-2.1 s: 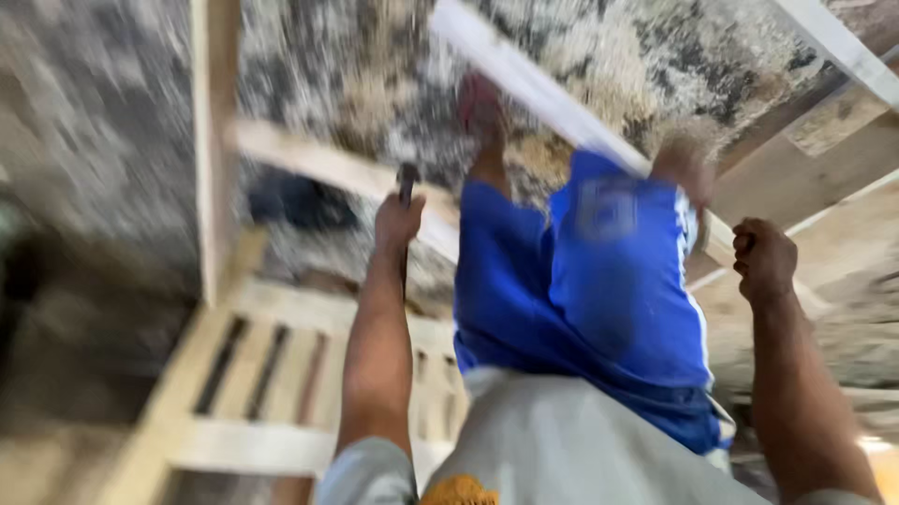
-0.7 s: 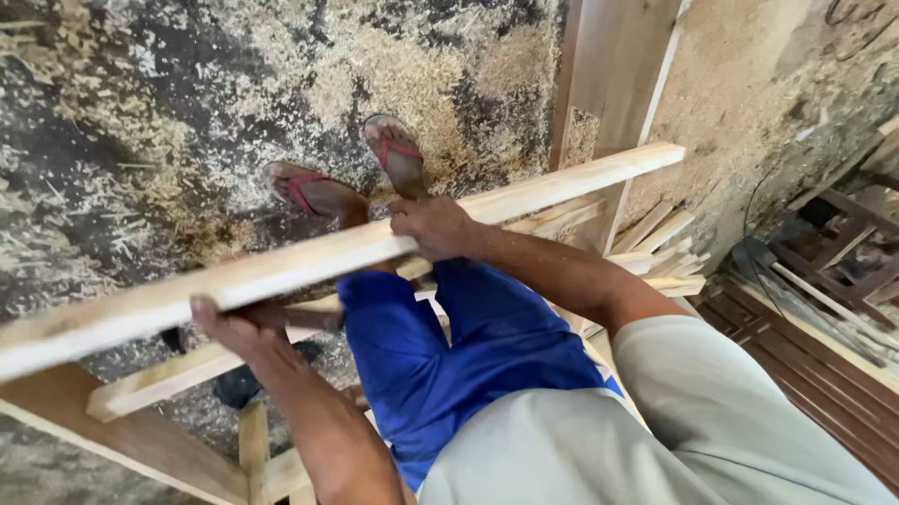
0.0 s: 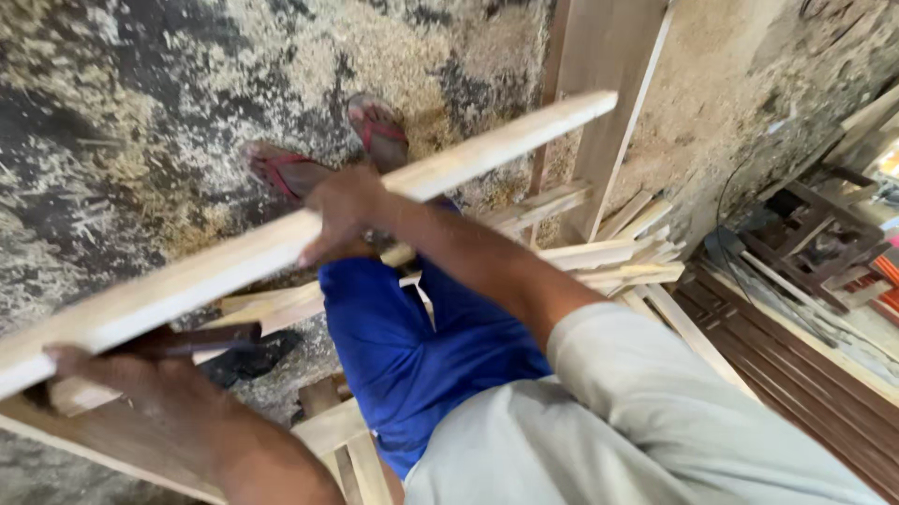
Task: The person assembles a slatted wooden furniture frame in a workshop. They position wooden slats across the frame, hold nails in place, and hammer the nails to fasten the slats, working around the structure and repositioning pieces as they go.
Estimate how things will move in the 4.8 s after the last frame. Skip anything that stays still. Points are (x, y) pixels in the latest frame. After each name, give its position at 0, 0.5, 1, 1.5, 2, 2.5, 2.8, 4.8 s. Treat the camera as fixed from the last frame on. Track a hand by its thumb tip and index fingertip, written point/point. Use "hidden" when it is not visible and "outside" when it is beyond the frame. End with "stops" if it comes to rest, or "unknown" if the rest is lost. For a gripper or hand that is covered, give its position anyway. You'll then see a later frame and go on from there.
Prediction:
claw hammer with dark handle: (148, 351) (190, 301) (246, 280) (231, 212) (144, 299) (142, 283) (129, 239) hidden
long pale wooden slat: (302, 236) (311, 207) (313, 206) (308, 157) (298, 134) (319, 123) (307, 117) (290, 110)
left hand: (33, 371)/(46, 315) (110, 296)/(132, 268) (170, 274)/(188, 244) (145, 201)/(197, 182) (90, 296)/(105, 285) (67, 270)/(88, 265) (54, 258)/(74, 256) unknown
right hand: (312, 268)/(328, 218) (343, 228)/(348, 184) (361, 210)/(360, 161) (352, 160)/(348, 115) (352, 142)/(347, 105) (354, 135)/(352, 105) (352, 131)/(349, 95) (300, 133)/(285, 106)

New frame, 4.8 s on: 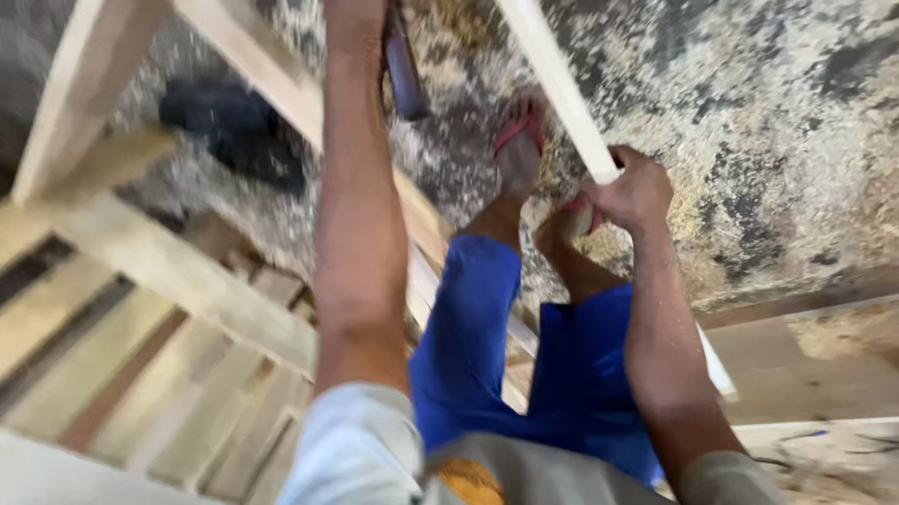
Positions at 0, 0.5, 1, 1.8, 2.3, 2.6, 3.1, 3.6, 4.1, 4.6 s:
claw hammer with dark handle: hidden (461, 25) (452, 39) (449, 33) (454, 42) (371, 195) (244, 183) outside outside outside
long pale wooden slat: (601, 166) (602, 167) (600, 170) (598, 164) (598, 165) (595, 131) stops
small bunch of nails: hidden hidden hidden hidden hidden hidden (681, 58) outside outside hidden
right hand: (586, 184)/(600, 157) (588, 185)/(601, 154) (588, 183)/(605, 157) (590, 182)/(605, 150) (585, 176)/(603, 147) (658, 158)/(676, 136) (705, 22)/outside outside outside outside

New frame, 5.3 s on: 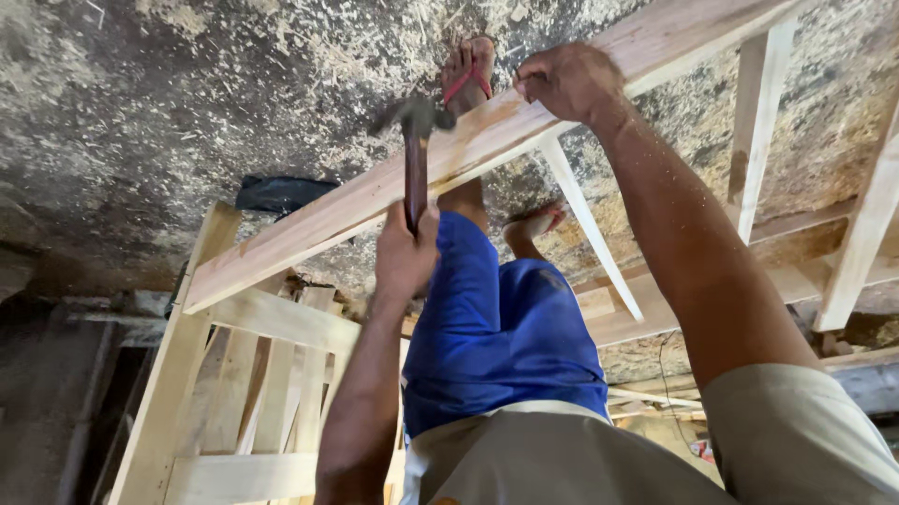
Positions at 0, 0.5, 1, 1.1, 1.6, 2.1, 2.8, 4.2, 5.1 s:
claw hammer with dark handle: (416, 182) (405, 73) (450, 103) (452, 98) (458, 100) (462, 97) (128, 2) (459, 157) (415, 111)
steel nail: hidden hidden hidden hidden hidden hidden hidden (538, 52) (522, 73)
left hand: (433, 206)/(418, 210) (437, 102)/(416, 108) (451, 102)/(426, 90) (446, 114)/(424, 105) (442, 122)/(438, 108) (448, 131)/(432, 121) (237, 36)/(241, 46) (470, 193)/(454, 197) (436, 153)/(424, 154)
right hand: (521, 85)/(520, 85) (517, 89)/(518, 84) (523, 90)/(519, 87) (524, 93)/(522, 87) (607, 28)/(607, 2) (617, 20)/outside outside (535, 31)/(542, 27) (525, 74)/(524, 70)

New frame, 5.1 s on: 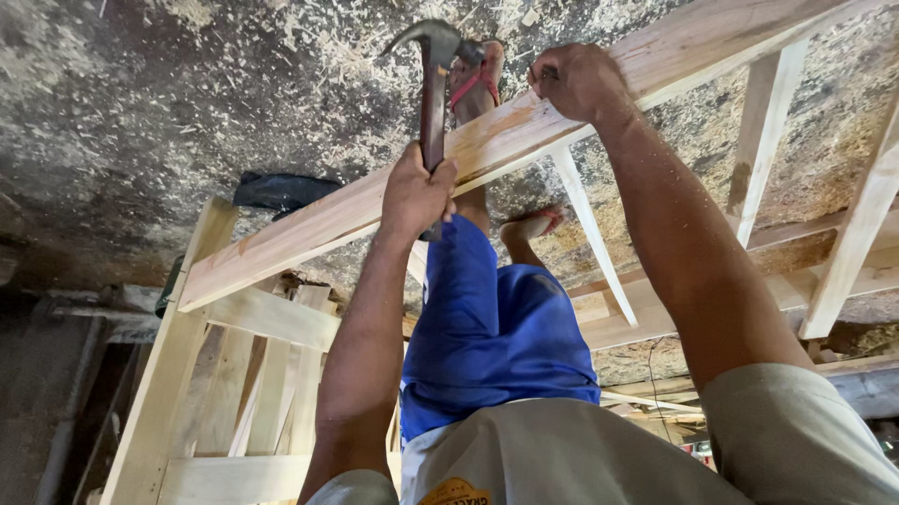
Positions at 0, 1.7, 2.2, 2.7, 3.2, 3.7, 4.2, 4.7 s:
claw hammer with dark handle: (433, 119) (272, 1) outside outside outside outside (425, 107) hidden
left hand: (453, 162)/(439, 161) outside/(288, 3) outside outside (252, 10)/(234, 19) (361, 42)/(360, 51) (456, 149)/(436, 134) (498, 144)/(474, 130)
right hand: (538, 85)/(538, 81) (581, 64)/(596, 81) (625, 41)/(633, 51) (624, 39)/(633, 51) (617, 37)/(627, 53) (619, 35)/(627, 49) (608, 49)/(611, 57) (692, 19)/(635, 50)

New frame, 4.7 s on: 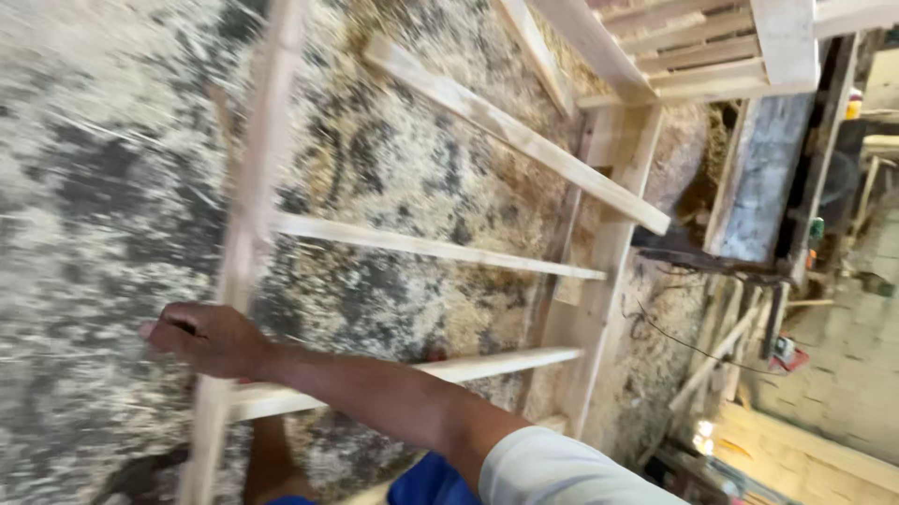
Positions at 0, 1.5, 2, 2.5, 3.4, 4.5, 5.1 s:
claw hammer with dark handle: hidden (336, 468) (498, 326) (491, 424) (496, 387) (476, 340) (489, 339)
long pale wooden slat: (428, 375) (428, 375) (428, 375) (430, 375) (407, 365) (399, 371) (407, 371)
left hand: (242, 423)/(219, 434) (350, 483)/(317, 479) (494, 348)/(489, 331) (491, 431)/(482, 417) (499, 404)/(489, 404) (484, 341)/(462, 344) (503, 339)/(473, 343)
right hand: (123, 330)/(147, 355) outside (458, 434)/(448, 437) (462, 368)/(451, 367) (432, 366)/(422, 369) (421, 367)/(411, 375) (426, 366)/(422, 376)

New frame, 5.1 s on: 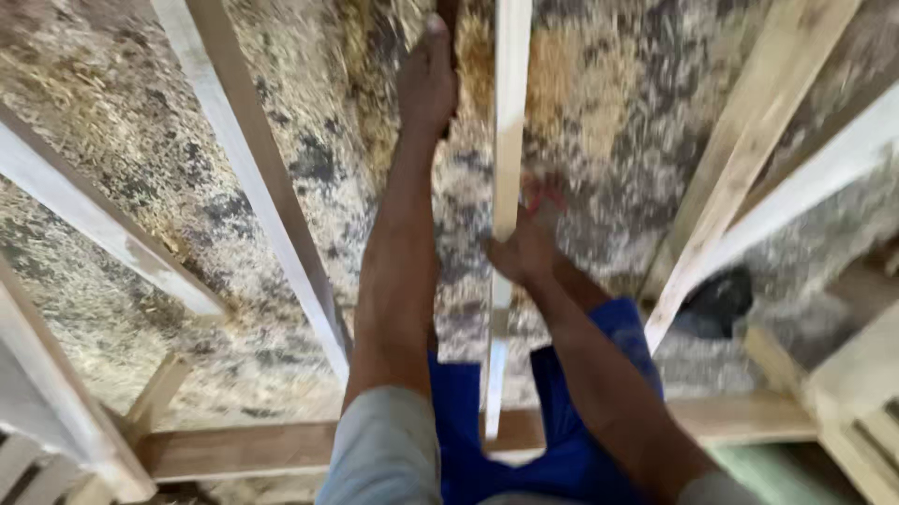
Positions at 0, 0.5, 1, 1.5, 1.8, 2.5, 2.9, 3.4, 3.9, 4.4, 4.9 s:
claw hammer with dark handle: (445, 35) (474, 49) (464, 42) (461, 44) (464, 40) (462, 40) (466, 31) (300, 254) outside outside hidden
long pale wooden slat: (506, 203) (508, 206) (504, 208) (504, 212) (504, 210) (504, 207) (502, 205) (501, 85) stops
small bunch of nails: hidden hidden hidden hidden hidden hidden hidden (654, 116) outside hidden hidden
left hand: (436, 12)/(464, 59) (466, 15)/(486, 61) (463, 17)/(471, 74) (457, 22)/(471, 74) (461, 21)/(468, 73) (458, 14)/(472, 65) (464, 20)/(476, 70) (319, 280)/(327, 312) (217, 31)/(247, 99) outside unknown
right hand: (483, 239)/(512, 198) (487, 246)/(506, 212) (486, 245)/(508, 199) (489, 246)/(506, 204) (484, 244)/(508, 202) (484, 243)/(510, 205) (479, 247)/(500, 205) (683, 80)/(665, 61) outside outside outside

